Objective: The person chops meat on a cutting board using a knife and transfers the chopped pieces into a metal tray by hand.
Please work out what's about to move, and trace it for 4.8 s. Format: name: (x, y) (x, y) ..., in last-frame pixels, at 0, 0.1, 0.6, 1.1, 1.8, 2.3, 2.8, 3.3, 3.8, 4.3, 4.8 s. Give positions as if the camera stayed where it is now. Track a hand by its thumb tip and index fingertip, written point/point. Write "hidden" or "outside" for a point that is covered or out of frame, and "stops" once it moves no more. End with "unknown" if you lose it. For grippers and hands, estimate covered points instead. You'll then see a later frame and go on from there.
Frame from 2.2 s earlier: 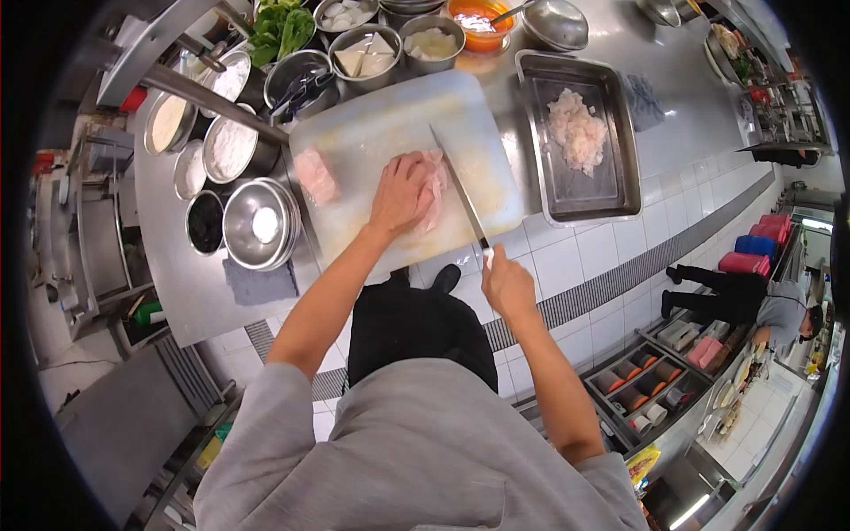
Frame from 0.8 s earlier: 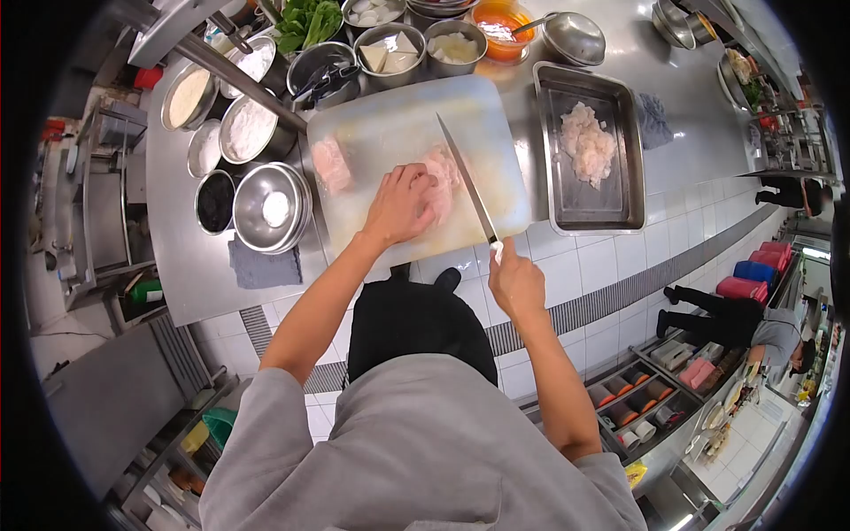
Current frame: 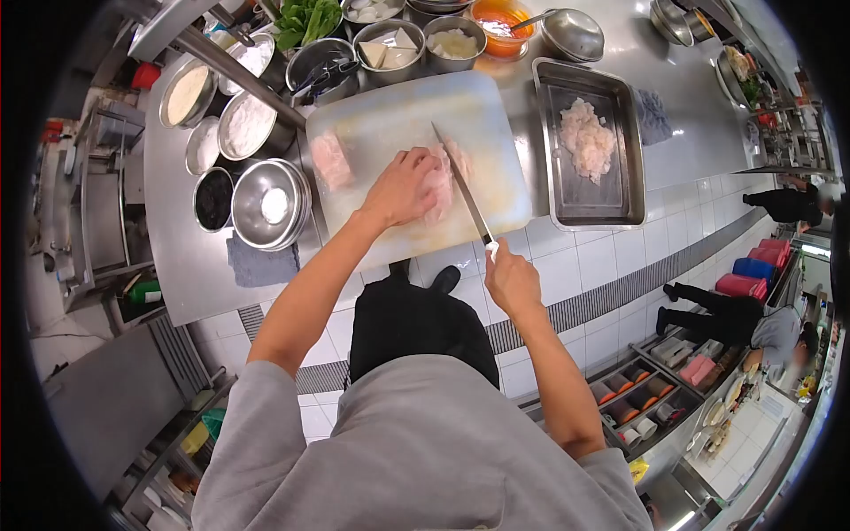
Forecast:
long knife with white handle: (470, 202) (471, 200) (470, 215) (464, 212) (459, 203) (459, 206) (453, 200) (455, 198) (446, 200) (452, 204) (470, 230)
left hand: (430, 187)/(437, 159) (429, 193)/(438, 164) (430, 193)/(438, 165) (430, 191)/(438, 166) (428, 194)/(432, 168) (427, 201)/(436, 177) (429, 201)/(434, 177) (427, 200)/(430, 179) (421, 199)/(426, 176) (422, 196)/(424, 173) (421, 198)/(419, 178)
right hand: (490, 254)/(500, 250) (492, 258)/(503, 254) (495, 271)/(504, 259) (487, 273)/(498, 263) (480, 261)/(492, 256) (488, 273)/(498, 264) (486, 257)/(493, 245) (482, 249)/(493, 243) (477, 257)/(488, 242) (484, 267)/(492, 258) (503, 288)/(513, 278)

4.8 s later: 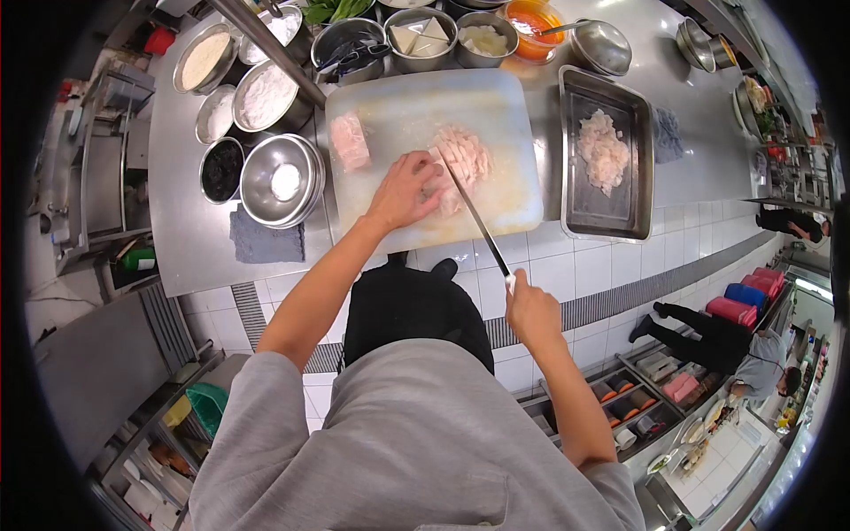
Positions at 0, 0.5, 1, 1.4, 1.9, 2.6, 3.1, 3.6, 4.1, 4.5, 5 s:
long knife with white handle: (482, 227) (468, 214) (472, 220) (467, 215) (458, 197) (457, 197) (469, 219) (453, 193) (450, 200) (459, 217) (460, 225)
left hand: (437, 190)/(438, 170) (438, 192)/(439, 173) (436, 187)/(440, 170) (438, 190)/(441, 170) (437, 189)/(440, 172) (437, 197)/(440, 178) (434, 193)/(438, 175) (434, 196)/(437, 179) (430, 193)/(431, 180) (431, 194)/(432, 179) (431, 206)/(433, 190)
right hand: (509, 287)/(519, 279) (498, 279)/(507, 273) (501, 273)/(508, 266) (491, 274)/(499, 265) (487, 253)/(495, 247) (490, 256)/(497, 241) (498, 271)/(505, 262) (483, 245)/(490, 238) (482, 260)/(489, 247) (491, 272)/(498, 265) (492, 279)/(498, 270)

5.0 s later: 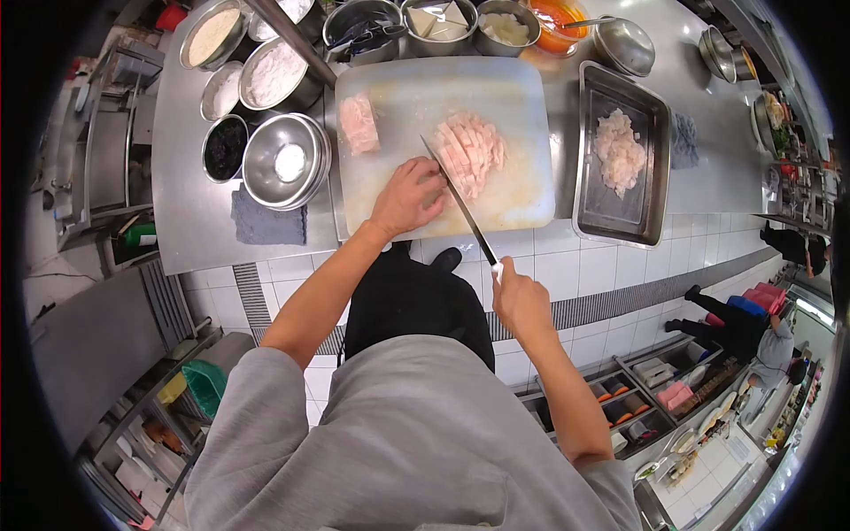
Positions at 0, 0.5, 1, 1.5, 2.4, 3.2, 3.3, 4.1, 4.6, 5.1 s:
long knife with white handle: (469, 216) (457, 195) (532, 167) (529, 140) (535, 189) (539, 202) (532, 200) (528, 210) (521, 197) (517, 217)
pink raw meat pieces: (466, 155) (466, 156) (469, 156) (470, 163) (474, 151) (485, 155) (484, 157) (477, 154) (473, 157) (479, 161)
left hand: (440, 195)/(443, 179) (439, 195)/(442, 181) (460, 199)/(485, 149) (454, 198)/(501, 150) (491, 154)/(478, 113) (505, 151)/(512, 140) (501, 165)/(511, 154) (511, 164)/(512, 154) (470, 175)/(488, 141) (495, 168)/(502, 154)
right hand: (498, 275)/(505, 266) (484, 252)/(494, 248) (548, 223)/(558, 220) (550, 188)/(560, 188) (534, 244)/(545, 250) (535, 264)/(544, 269) (529, 263)/(539, 268) (532, 276)/(544, 271) (526, 253)/(537, 255) (516, 288)/(529, 284)

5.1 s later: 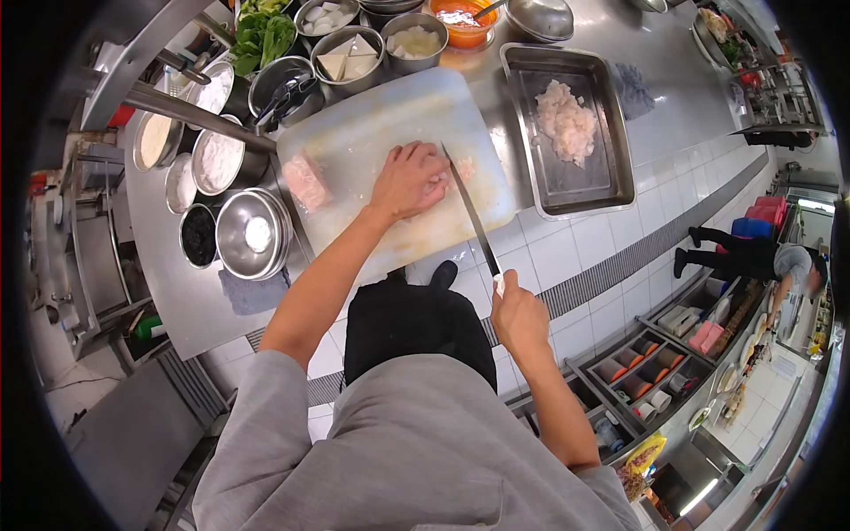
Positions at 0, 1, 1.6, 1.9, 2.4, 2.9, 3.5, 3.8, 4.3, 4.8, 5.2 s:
long knife with white handle: (477, 223) (468, 217) (451, 192) (462, 217) (446, 193) (454, 201) (441, 198) (442, 200) (444, 191) (449, 219) (446, 217)
left hand: (442, 182)/(445, 167) (439, 168)/(439, 156) (433, 171)/(433, 163) (430, 165)/(431, 158) (430, 170)/(430, 161) (415, 162)/(417, 149) (417, 161)/(417, 152) (417, 167)/(418, 157) (404, 161)/(402, 145) (410, 162)/(409, 153) (409, 162)/(408, 154)
right hand: (496, 291)/(508, 283) (488, 279)/(499, 277) (466, 250)/(476, 247) (484, 278)/(496, 277) (461, 250)/(475, 246) (475, 261)/(487, 258) (457, 252)/(469, 248) (457, 256)/(471, 245) (464, 250)/(477, 246) (472, 274)/(484, 267) (467, 276)/(481, 267)

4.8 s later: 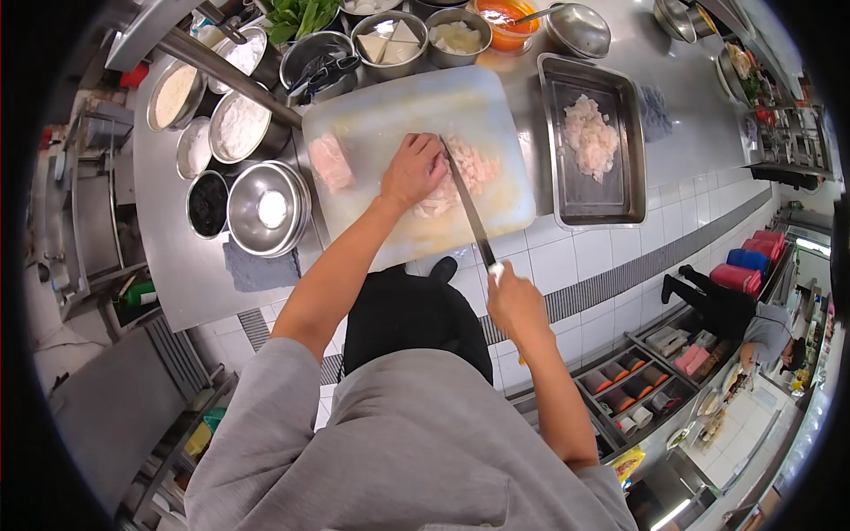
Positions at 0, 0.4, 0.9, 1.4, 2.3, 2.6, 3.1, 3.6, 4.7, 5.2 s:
long knife with white handle: (473, 216) (467, 215) (460, 200) (464, 220) (467, 190) (464, 188) (458, 216) (446, 198) (441, 206) (442, 207)
left hand: (440, 156)/(440, 146) (439, 155)/(439, 147) (437, 160)/(438, 149) (436, 156)/(433, 147) (413, 160)/(410, 151) (409, 161)/(406, 150) (425, 163)/(427, 153) (427, 163)/(426, 154) (419, 169)/(416, 159) (417, 167)/(415, 156)
right hand: (489, 274)/(501, 268) (482, 274)/(495, 267) (477, 258)/(488, 254) (479, 272)/(491, 271) (488, 245)/(502, 238) (487, 244)/(501, 238) (483, 282)/(495, 277) (463, 258)/(475, 251) (465, 269)/(475, 262) (463, 266)/(475, 260)

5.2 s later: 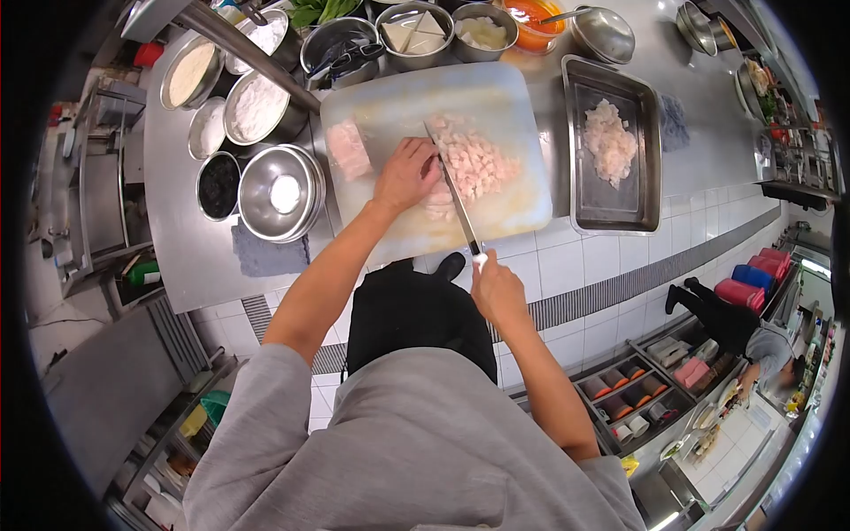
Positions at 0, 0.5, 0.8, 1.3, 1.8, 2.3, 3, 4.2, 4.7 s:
long knife with white handle: (458, 202) (454, 188) (465, 225) (451, 207) (454, 203) (457, 230) (454, 226) (447, 216) (443, 218)
left hand: (435, 160)/(434, 148) (431, 162)/(430, 152) (429, 167)/(429, 157) (430, 168)/(427, 160) (422, 177)/(418, 166) (425, 174)/(424, 166) (418, 182)/(415, 169) (418, 204)/(414, 186) (410, 199)/(409, 185)
right hand: (476, 263)/(489, 258) (476, 243)/(488, 238) (489, 287)/(502, 282) (471, 272)/(482, 267) (476, 268)/(489, 259) (478, 292)/(490, 284) (481, 290)/(492, 283) (480, 280)/(491, 274) (474, 281)/(486, 274)

